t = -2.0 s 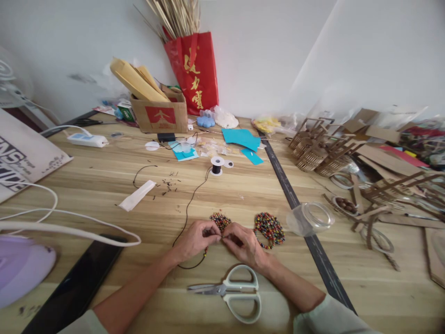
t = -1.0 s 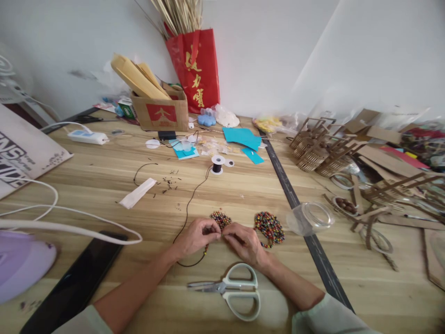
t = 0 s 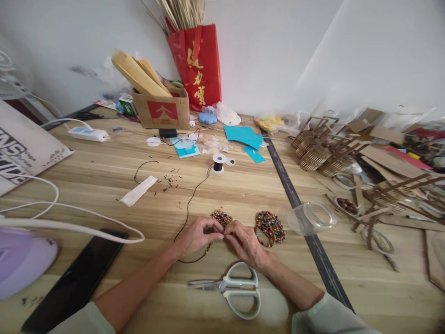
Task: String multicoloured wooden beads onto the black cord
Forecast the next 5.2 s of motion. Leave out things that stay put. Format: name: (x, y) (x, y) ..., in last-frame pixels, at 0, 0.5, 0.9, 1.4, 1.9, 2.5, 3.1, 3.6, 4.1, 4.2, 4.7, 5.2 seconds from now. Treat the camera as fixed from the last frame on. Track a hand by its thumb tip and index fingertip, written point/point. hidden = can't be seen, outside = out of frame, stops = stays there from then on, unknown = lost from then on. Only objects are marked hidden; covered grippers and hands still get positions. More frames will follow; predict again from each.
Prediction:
black cord: (183, 227) (185, 224) (188, 211) (188, 219) (187, 220) (187, 220) (188, 220) (187, 219) (186, 222) stops
left hand: (224, 238)/(223, 236) (222, 239)/(218, 239) (210, 240)/(205, 242) (219, 233)/(219, 238) (219, 234)/(219, 238) (220, 231)/(221, 235) (221, 232)/(223, 235) stops
right hand: (227, 236)/(224, 240) (239, 223)/(233, 226) (242, 215)/(237, 219) (240, 218)/(233, 214) (235, 220)/(232, 223) (234, 225)/(232, 228) (228, 233)/(227, 235) stops

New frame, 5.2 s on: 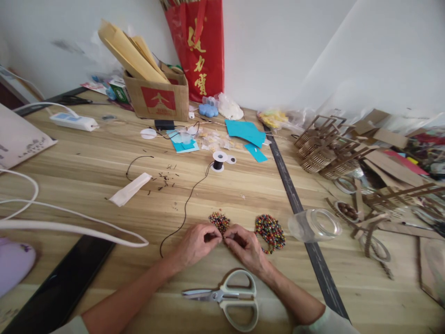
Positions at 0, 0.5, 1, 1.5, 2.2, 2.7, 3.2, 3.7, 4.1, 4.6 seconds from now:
left hand: (219, 240)/(222, 243) (220, 239)/(222, 243) (215, 244)/(220, 240) (218, 243)/(218, 244) (219, 242)/(219, 245) (220, 238)/(219, 242) (222, 237)/(220, 242) (221, 250)/(220, 248) (214, 247)/(219, 244) (220, 248)/(219, 249)
right hand: (226, 239)/(224, 241) (224, 240)/(223, 242) (225, 241)/(223, 243) (225, 243)/(223, 244) (224, 244)/(223, 245) (225, 242)/(225, 247) (227, 247)/(225, 251) stops

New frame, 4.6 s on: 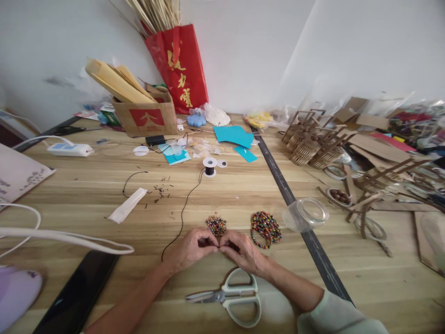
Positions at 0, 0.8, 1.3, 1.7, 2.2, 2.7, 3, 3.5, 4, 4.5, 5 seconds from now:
left hand: (217, 250)/(216, 250) (215, 243)/(214, 245) (213, 242)/(212, 244) (212, 242)/(212, 245) (213, 244)/(214, 246) stops
right hand: (220, 249)/(221, 251) (234, 223)/(232, 225) (232, 231)/(230, 233) (230, 233)/(228, 234) (222, 245)/(221, 246) stops

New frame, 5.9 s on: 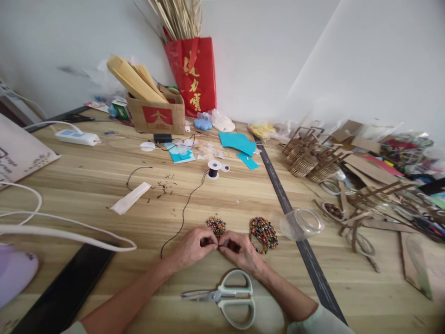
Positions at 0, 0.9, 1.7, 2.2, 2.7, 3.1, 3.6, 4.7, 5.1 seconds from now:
left hand: (214, 247)/(216, 249) (214, 247)/(216, 247) (215, 251)/(216, 247) (211, 250)/(216, 248) (214, 242)/(218, 245) (215, 248)/(216, 250) (214, 236)/(212, 240) (215, 239)/(214, 242) (213, 244)/(214, 247)
right hand: (221, 248)/(218, 250) (218, 249)/(219, 251) (219, 248)/(219, 253) (219, 247)/(220, 253) (220, 245)/(222, 251) (221, 245)/(222, 250) (232, 230)/(229, 232) (221, 247)/(219, 252) (219, 246)/(218, 248)

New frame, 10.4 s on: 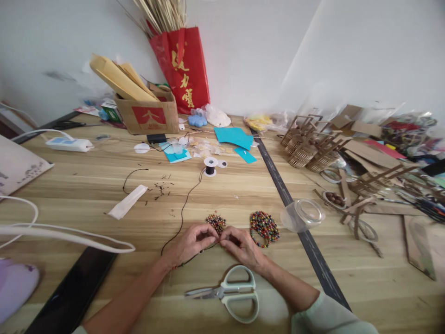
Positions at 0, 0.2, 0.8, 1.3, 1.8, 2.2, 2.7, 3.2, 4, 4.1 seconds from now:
black cord: (181, 226) (181, 227) (181, 227) (182, 227) (179, 225) (179, 225) (179, 225) (179, 225) (181, 212) (181, 211)
left hand: (216, 239)/(217, 242) (217, 241)/(217, 242) (218, 244)/(216, 246) (211, 230)/(209, 234) (211, 227)/(215, 216) (215, 232)/(216, 235) (216, 230)/(217, 235) (211, 220)/(211, 224) (203, 208)/(207, 207) (203, 208)/(207, 206)
right hand: (221, 241)/(222, 247) (221, 241)/(222, 246) (220, 243)/(220, 248) (228, 228)/(224, 216) (210, 234)/(208, 210) (213, 234)/(207, 214) (214, 234)/(207, 215) (214, 236)/(209, 213) (207, 242)/(201, 218) (207, 243)/(201, 219)

